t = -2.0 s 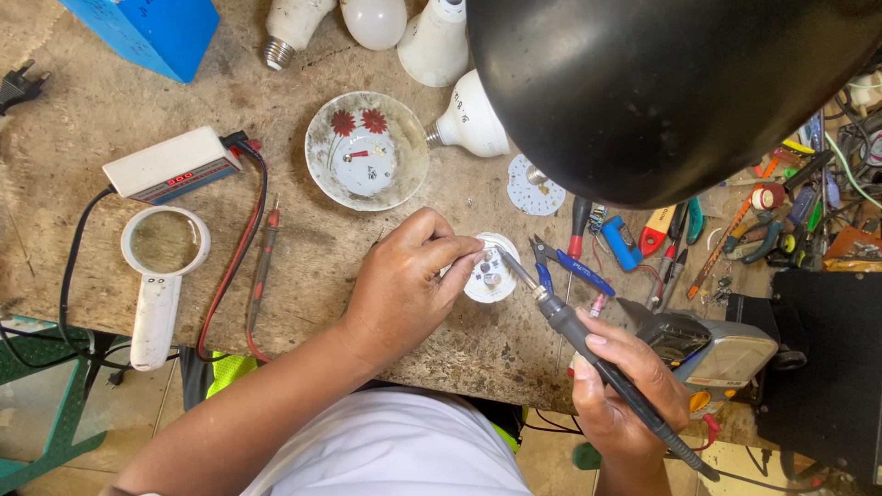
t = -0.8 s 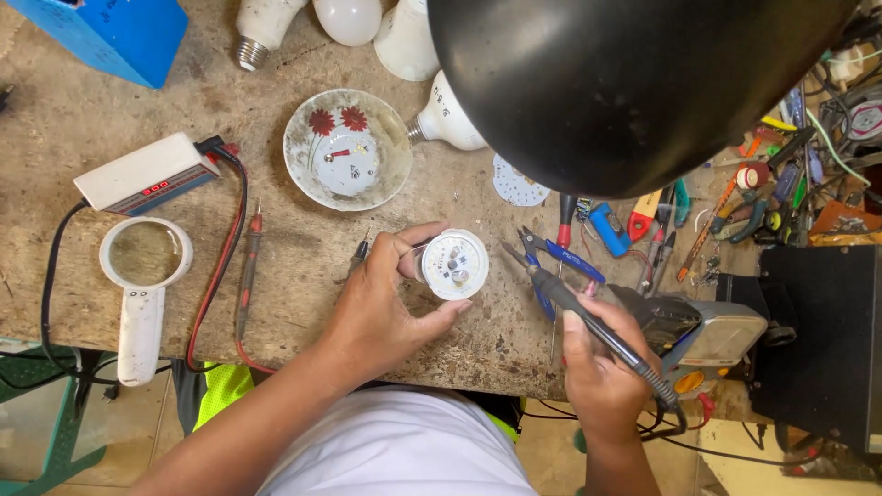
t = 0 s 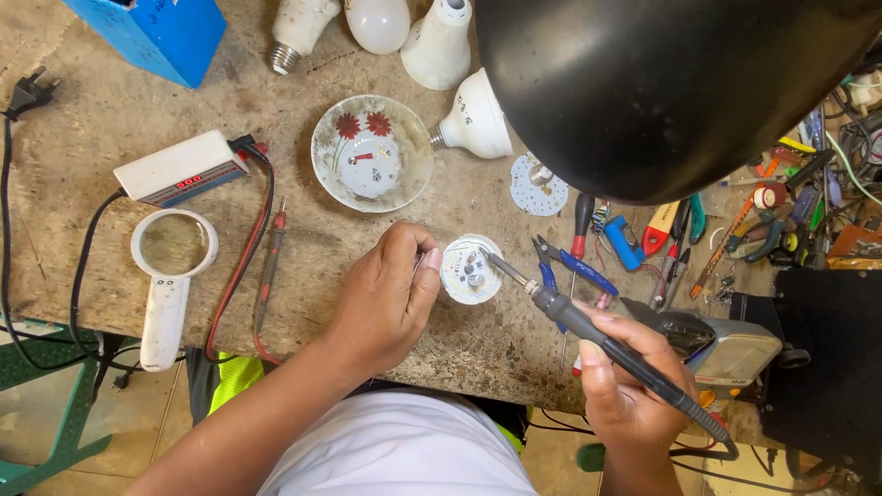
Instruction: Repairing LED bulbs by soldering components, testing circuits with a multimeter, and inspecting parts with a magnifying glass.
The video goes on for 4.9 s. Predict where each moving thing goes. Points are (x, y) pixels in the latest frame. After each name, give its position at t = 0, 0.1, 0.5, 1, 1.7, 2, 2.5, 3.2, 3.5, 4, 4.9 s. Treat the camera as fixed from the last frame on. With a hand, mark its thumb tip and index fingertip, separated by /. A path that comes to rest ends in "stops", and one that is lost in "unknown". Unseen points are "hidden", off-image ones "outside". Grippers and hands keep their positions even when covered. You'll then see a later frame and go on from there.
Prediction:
soldering iron: (593, 333) (591, 333) (590, 330) (593, 322) (586, 336) (585, 337) (579, 343) (579, 345) (573, 350) stops
left hand: (434, 261)/(430, 256) (443, 259)/(438, 255) (448, 257)/(450, 250) (449, 257)/(449, 252) (447, 259)/(449, 251) (450, 257)/(448, 254) (447, 259)/(448, 254) (448, 257)/(448, 253) (453, 255)/(450, 253) (459, 257)/(455, 252) (470, 311)/(419, 278)
right hand: (589, 351)/(602, 324) (588, 350)/(601, 324) (590, 349)/(604, 319) (594, 339)/(607, 314) (578, 349)/(594, 322) (578, 350)/(592, 323) (571, 354)/(585, 328) (570, 354)/(581, 330) (564, 357)/(575, 332) stops

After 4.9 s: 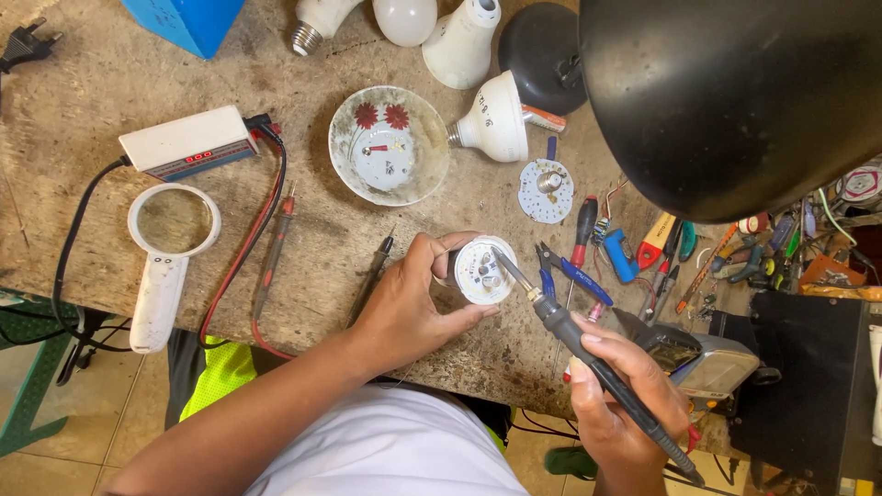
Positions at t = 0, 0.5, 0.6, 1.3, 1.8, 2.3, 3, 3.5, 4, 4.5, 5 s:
soldering iron: (584, 355) (587, 353) (584, 353) (593, 346) (575, 363) (550, 367) (552, 366) (592, 359) (608, 361) (599, 358) (592, 359)
left hand: (487, 311)/(439, 274) (487, 311)/(439, 270) (487, 309)/(439, 271) (485, 312)/(438, 272) (485, 310)/(438, 272) (484, 309)/(436, 271) (484, 310)/(435, 271) (481, 310)/(436, 273) (473, 313)/(441, 268) (469, 309)/(444, 265) (462, 309)/(438, 262)
right hand: (579, 364)/(588, 339) (582, 363)/(593, 336) (579, 363)/(589, 338) (592, 361)/(603, 332) (569, 373)/(577, 352) (538, 384)/(548, 360) (547, 390)/(553, 358) (590, 377)/(603, 357) (613, 379)/(621, 359) (605, 368)/(609, 347) (595, 373)/(605, 351)

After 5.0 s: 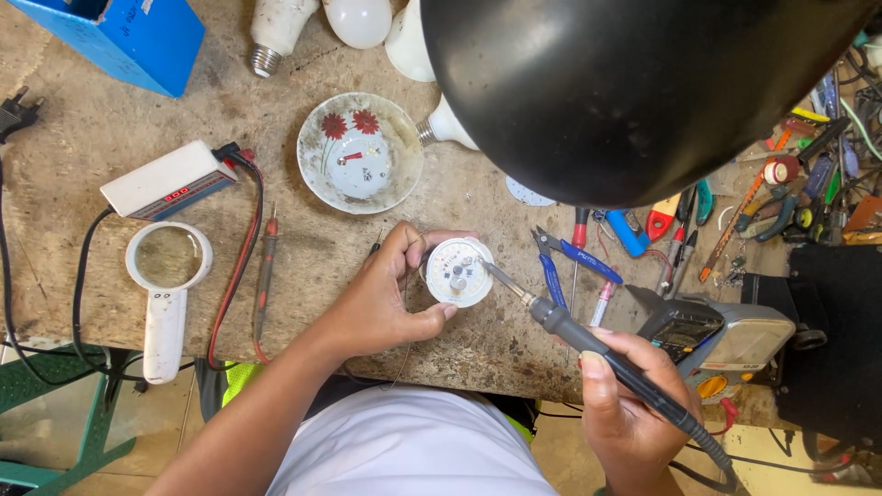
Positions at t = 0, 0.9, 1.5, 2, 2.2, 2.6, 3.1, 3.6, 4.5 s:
soldering iron: (590, 347) (601, 350) (665, 341) (823, 390) outside (857, 400) (821, 358) stops
thin solder wire: (405, 360) (404, 363) (276, 211) (286, 246) (291, 263) (299, 291) stops
left hand: (445, 311)/(410, 266) (440, 311)/(406, 270) (313, 250)/(312, 235) (412, 295)/(400, 281) (445, 317)/(410, 245) (497, 313)/(452, 225) (498, 305)/(474, 241) (491, 296)/(457, 237) (491, 317)/(475, 239)
right hand: (592, 361)/(604, 336) (610, 368)/(620, 345) (673, 360)/(684, 343) (846, 419)/(858, 407) outside (877, 419)/(874, 410) (831, 414)/(844, 408) (719, 234)/(711, 223) (601, 266)/(589, 246)

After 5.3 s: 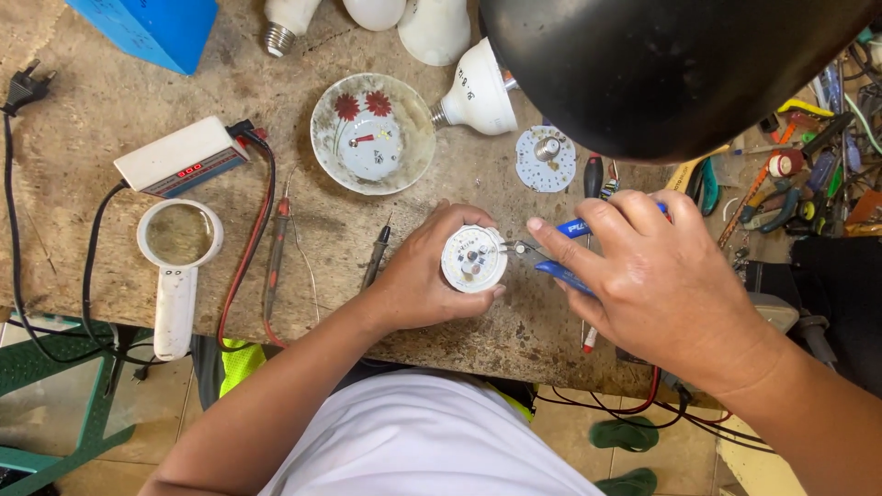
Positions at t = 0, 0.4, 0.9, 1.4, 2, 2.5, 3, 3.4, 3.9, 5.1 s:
soldering iron: (817, 342) (817, 342) (817, 342) (817, 342) (817, 342) (817, 342) (817, 342) (817, 342) (817, 342) (835, 360)
small open LED bulb with exposed circuit board: (473, 259) (477, 262) (475, 262) (475, 261) (478, 264) (478, 263) (477, 261) (480, 272) (483, 225) (465, 227)
blue-handled flush cutters: (554, 254) (551, 258) (548, 257) (547, 258) (549, 260) (557, 263) (548, 261) (610, 227) (616, 204) (605, 215)
left hand: (496, 294)/(491, 229) (503, 294)/(493, 234) (501, 294)/(492, 234) (502, 294)/(492, 235) (503, 297)/(495, 237) (504, 296)/(495, 234) (502, 295)/(492, 232) (499, 292)/(498, 232) (524, 265)/(478, 184) (483, 261)/(452, 180)
right hand: (566, 283)/(536, 225) (561, 292)/(533, 232) (559, 290)/(533, 233) (560, 291)/(533, 235) (559, 293)/(534, 237) (554, 290)/(543, 239) (550, 290)/(535, 238) (603, 249)/(605, 196) (603, 229)/(625, 186) (853, 360)/(811, 352)

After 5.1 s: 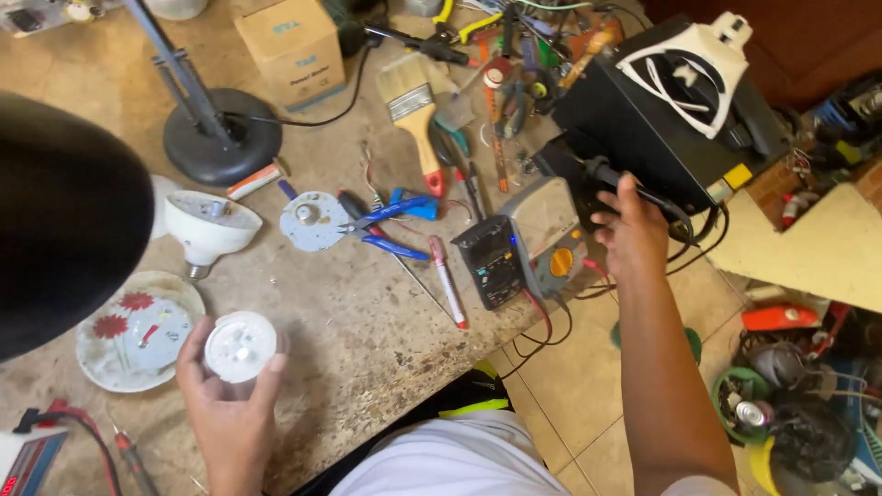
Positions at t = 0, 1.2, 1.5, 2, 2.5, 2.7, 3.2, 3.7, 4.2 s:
soldering iron: (623, 183) (674, 236) (658, 231) (649, 251) (650, 262) (649, 249) (581, 251) (498, 253) (457, 280)
left hand: (275, 359)/(205, 323) (261, 374)/(172, 352) (256, 382)/(166, 362) (248, 387)/(149, 372) (253, 390)/(152, 376) (256, 388)/(154, 376) outside (133, 441)/(105, 432) (102, 433)/(99, 431)
right hand: (625, 177)/(612, 188) (680, 233)/(669, 234) (667, 223)/(641, 233) (651, 254)/(650, 237) (650, 269)/(650, 248) (653, 253)/(653, 242) (657, 201)/(640, 189) (495, 271)/(483, 251) (458, 290)/(442, 278)

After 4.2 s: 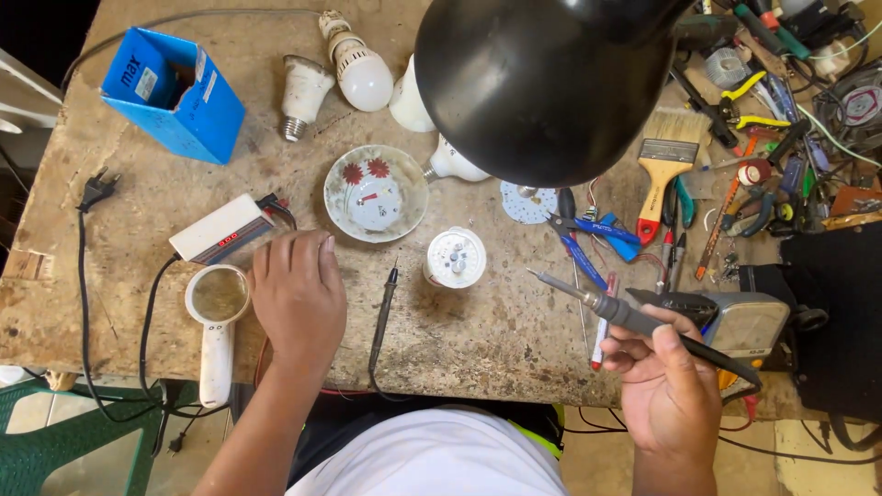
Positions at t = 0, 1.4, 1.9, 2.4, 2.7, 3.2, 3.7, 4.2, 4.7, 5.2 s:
soldering iron: (637, 321) (563, 307) (549, 319) (539, 288) stops
thin solder wire: hidden hidden (431, 240) (431, 220) stops
left hand: (324, 244)/(324, 241) (440, 219)/(438, 223) (430, 243)/(423, 242) (420, 222)/(416, 219) (420, 225)/(417, 220) (423, 226)/(420, 220) stops
right hand: (665, 333)/(647, 312) (554, 312)/(567, 299) (541, 327)/(553, 309) (529, 293)/(540, 282) stops

